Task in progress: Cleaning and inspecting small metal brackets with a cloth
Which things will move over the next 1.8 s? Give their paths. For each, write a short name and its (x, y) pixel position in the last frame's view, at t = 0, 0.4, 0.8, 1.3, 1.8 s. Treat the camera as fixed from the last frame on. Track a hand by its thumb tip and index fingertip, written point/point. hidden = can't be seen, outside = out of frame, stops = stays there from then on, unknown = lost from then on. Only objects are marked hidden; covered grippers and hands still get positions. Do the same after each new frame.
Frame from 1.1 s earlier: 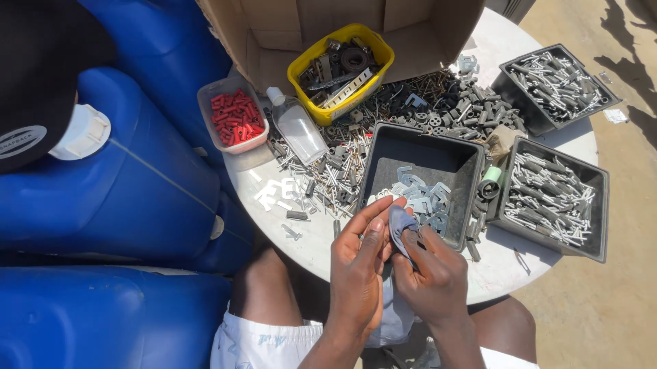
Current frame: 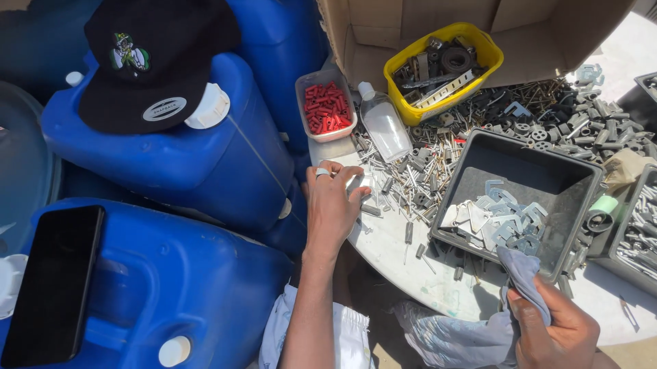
blue-grey cloth: (521, 275) (519, 277) (522, 278) (483, 271) (494, 263)
small metal bracket: hidden hidden (368, 170) (483, 239) (492, 238)
left hand: (364, 188)/(361, 171) (363, 188)/(361, 173) (377, 171)/(375, 164) (474, 228)/(495, 221) (485, 246)/(505, 235)
right hand: (522, 297)/(537, 272) (517, 295)/(529, 273) (516, 296)/(527, 275) (477, 291)/(476, 291) (486, 276)/(480, 280)

